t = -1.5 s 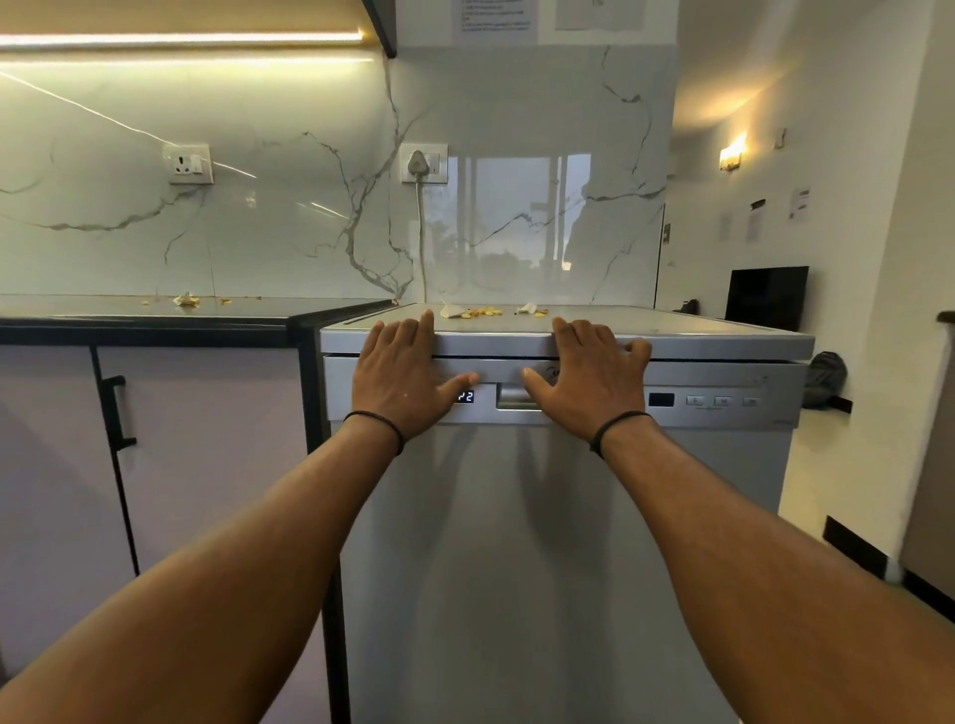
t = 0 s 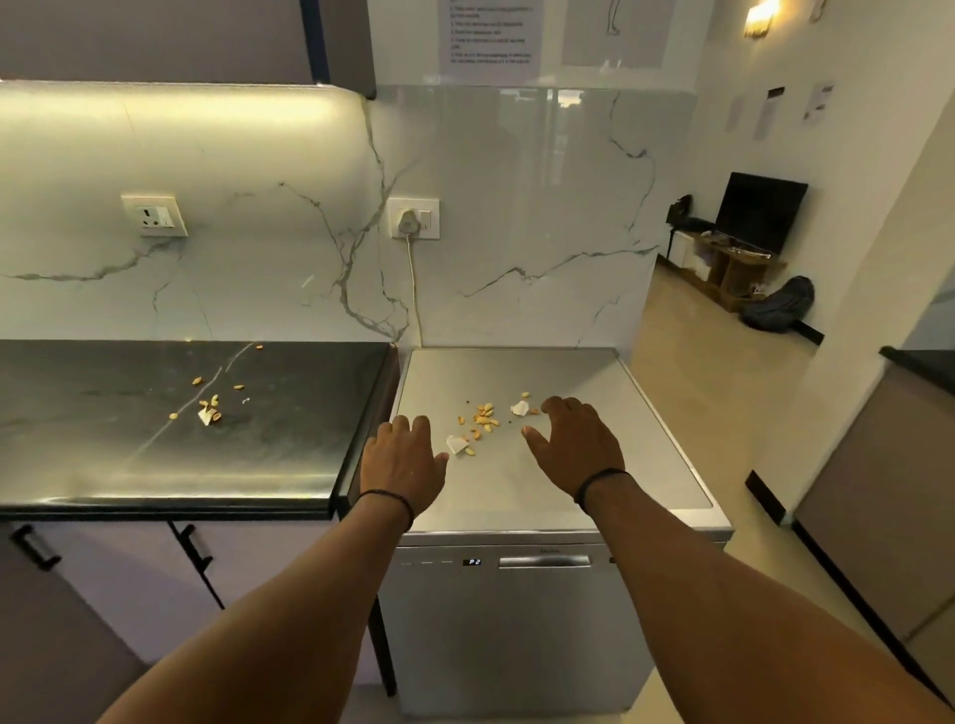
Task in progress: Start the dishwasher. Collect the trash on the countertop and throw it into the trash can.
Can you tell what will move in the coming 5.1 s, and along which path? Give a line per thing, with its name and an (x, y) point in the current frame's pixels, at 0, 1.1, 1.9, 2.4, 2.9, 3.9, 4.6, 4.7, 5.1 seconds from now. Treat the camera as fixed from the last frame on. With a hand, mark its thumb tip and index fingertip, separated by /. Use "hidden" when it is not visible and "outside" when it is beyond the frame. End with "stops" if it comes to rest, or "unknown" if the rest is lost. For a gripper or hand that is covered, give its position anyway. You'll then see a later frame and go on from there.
white paper scrap: (457, 445) (457, 445) hidden hidden hidden hidden (452, 408) (447, 402) (427, 378)
handful of nut shells with white scrap: (485, 418) (485, 418) (485, 418) (491, 421) (516, 403) hidden (481, 400) (480, 397) (464, 388)
left hand: (447, 447)/(424, 425) (495, 414)/(458, 393) (468, 396)/(451, 395) (470, 402)/(453, 398) (490, 419)/(468, 405) (468, 419)/(463, 418) (454, 387)/(463, 387) (444, 381)/(454, 382) (422, 355)/(436, 360)
right hand: (527, 424)/(545, 405) (508, 403)/(525, 379) (482, 412)/(482, 405) (493, 414)/(501, 416) (519, 401)/(525, 406) (503, 414)/(510, 424) (483, 372)/(475, 377) (482, 369)/(472, 372) (472, 363)/(458, 357)

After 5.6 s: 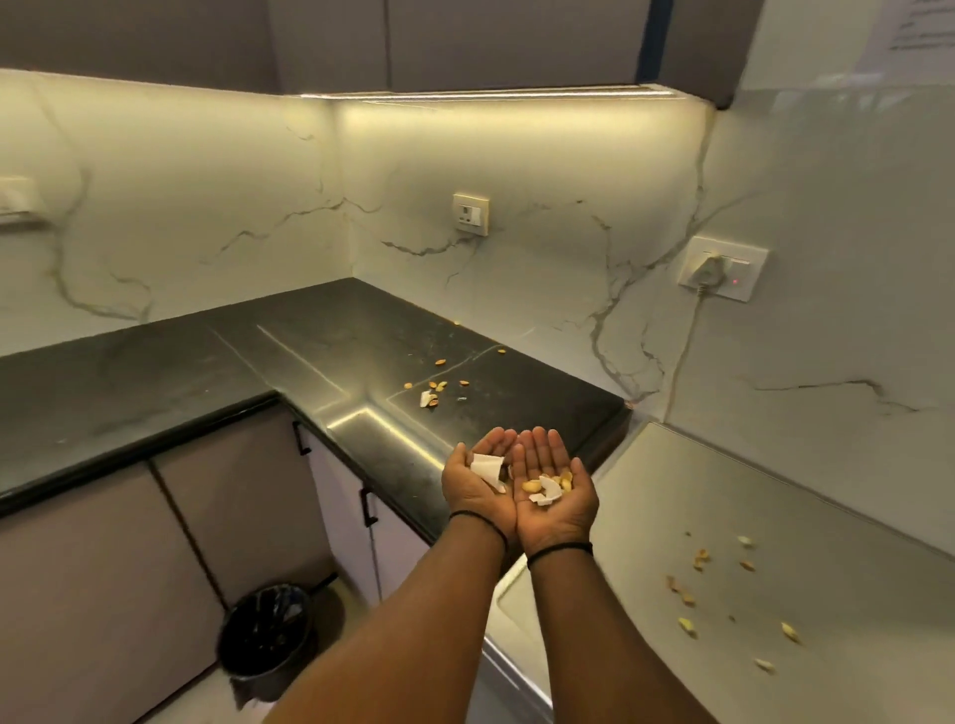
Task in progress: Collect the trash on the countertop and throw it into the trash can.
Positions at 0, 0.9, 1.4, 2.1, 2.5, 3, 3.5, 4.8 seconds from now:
white paper scrap: (488, 470) (117, 640) (204, 631) hidden hidden hidden hidden hidden
handful of nut shells with white scrap: (548, 488) (209, 609) (236, 619) hidden hidden hidden hidden hidden
folded white paper scrap: (427, 399) (427, 399) (427, 399) (427, 399) (427, 399) (427, 399) (407, 402) hidden
left hand: (468, 445)/(509, 435) (104, 620)/(115, 620) (191, 623)/(209, 614) (138, 570)/(166, 582) (247, 454)/(246, 466) (381, 408)/(373, 397) (400, 394)/(401, 388) (381, 371)/(374, 365)
right hand: (571, 458)/(542, 431) (223, 584)/(208, 588) (244, 607)/(233, 602) (230, 573)/(216, 600) (296, 466)/(279, 474) (413, 423)/(412, 421) (410, 396)/(412, 394) (422, 380)/(423, 376)

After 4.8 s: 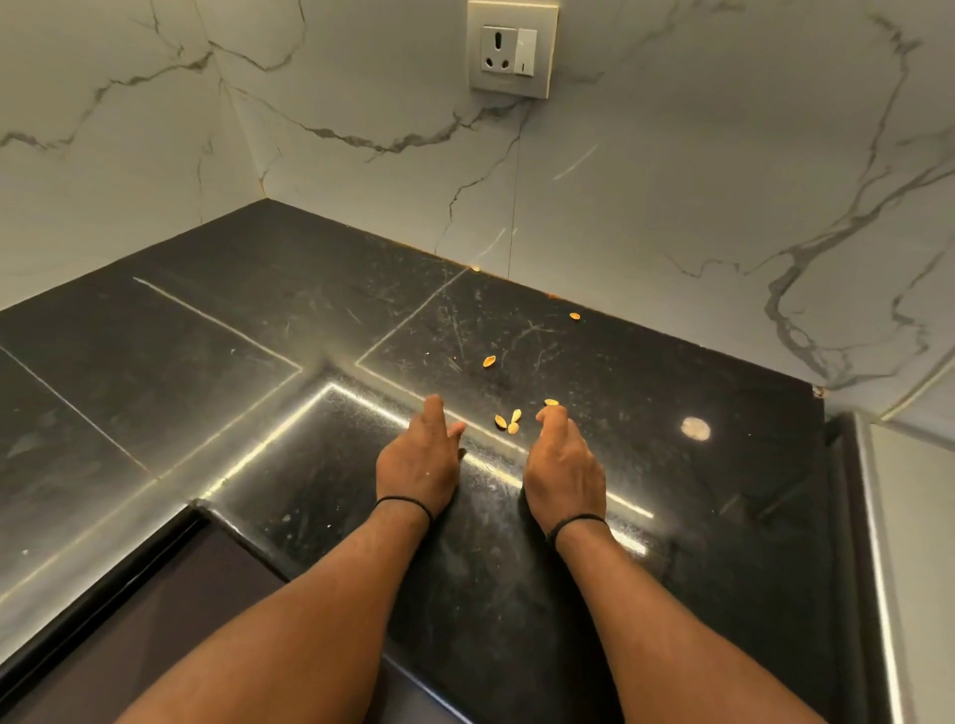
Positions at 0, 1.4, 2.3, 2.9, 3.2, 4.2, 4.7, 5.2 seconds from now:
small bunch of nut shells: (509, 422) (526, 420) (555, 408) hidden hidden hidden (274, 722) outside
left hand: (459, 422)/(439, 405) (512, 418)/(498, 418) (492, 411)/(492, 419) (498, 406)/(489, 411) (487, 367)/(480, 377) (409, 412)/(413, 428) outside outside
right hand: (549, 433)/(543, 419) (543, 408)/(547, 420) (573, 404)/(571, 412) (566, 398)/(566, 401) (557, 393)/(566, 407) (537, 386)/(540, 400) outside outside

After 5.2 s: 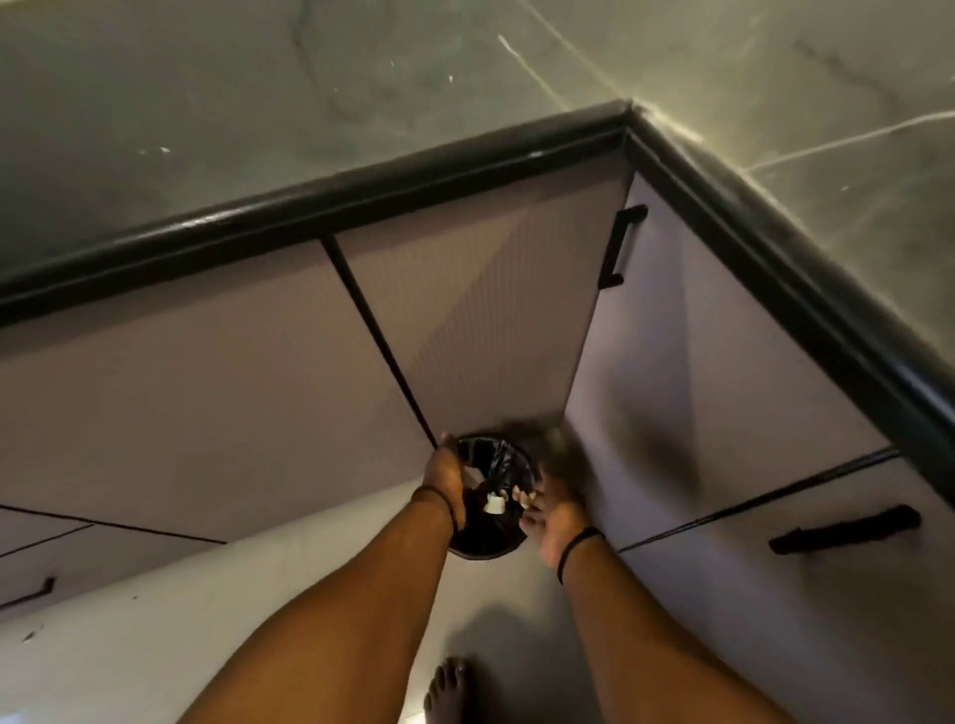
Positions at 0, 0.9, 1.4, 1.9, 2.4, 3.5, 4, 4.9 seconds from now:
left hand: (459, 430)/(488, 455) (755, 230)/(717, 301) outside outside outside outside (840, 266)/(802, 332) (506, 382)/(515, 400)
right hand: (536, 471)/(523, 479) (693, 465)/(702, 502) outside outside outside outside outside (584, 417)/(574, 402)

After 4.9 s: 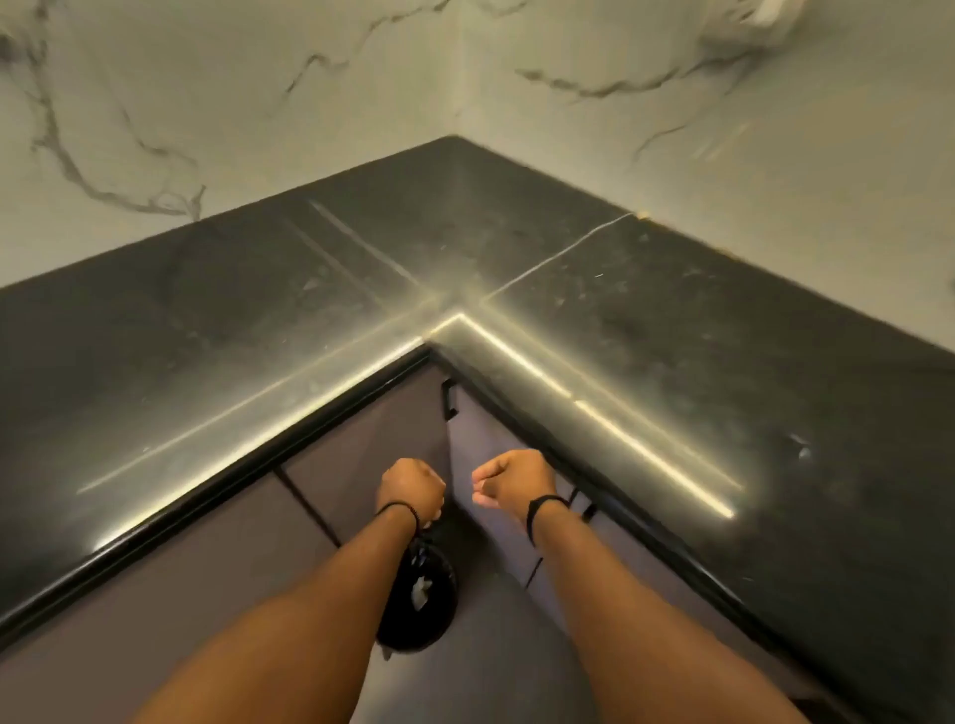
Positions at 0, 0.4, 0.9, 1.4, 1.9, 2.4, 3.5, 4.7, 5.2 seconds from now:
left hand: (431, 487)/(439, 497) (784, 413)/(763, 436) outside outside outside outside outside outside outside
right hand: (482, 496)/(474, 491) (821, 510)/(824, 493) outside outside outside outside outside outside outside

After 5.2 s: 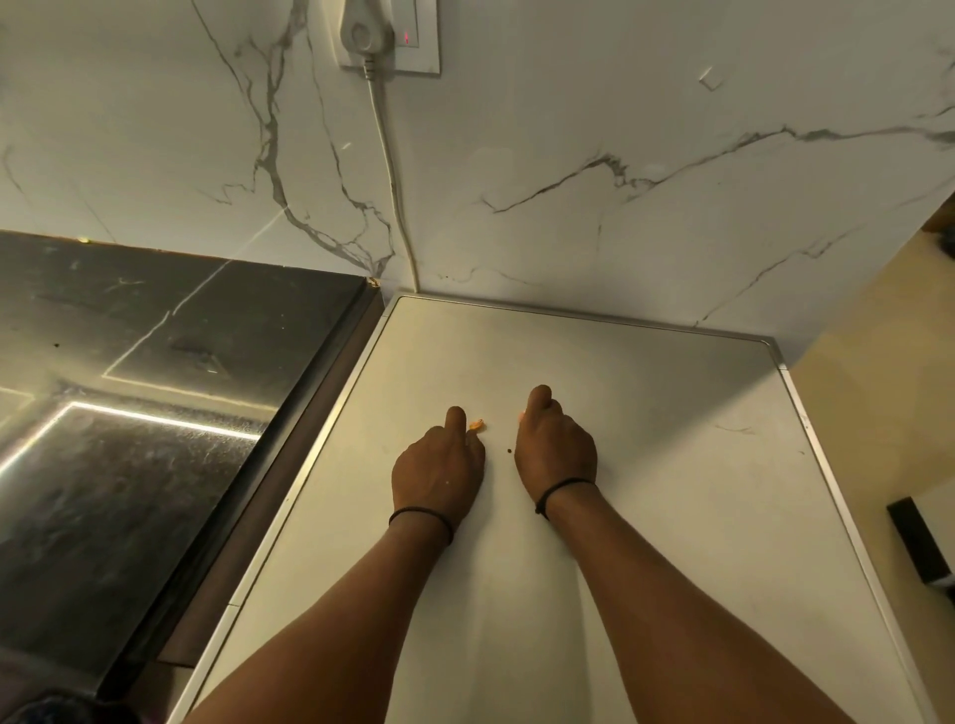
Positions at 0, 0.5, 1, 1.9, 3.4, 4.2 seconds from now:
few brown nut shells: (475, 425) (481, 422) (479, 426) hidden hidden (375, 549)
left hand: (471, 427)/(455, 428) (479, 417)/(456, 449) (471, 417)/(449, 441) (492, 433)/(463, 452) (472, 441)/(457, 469) (386, 520)/(395, 543)
right hand: (531, 418)/(540, 407) (516, 431)/(536, 442) (511, 443)/(514, 447) (502, 401)/(500, 410) (516, 455)/(528, 471) (576, 522)/(547, 551)

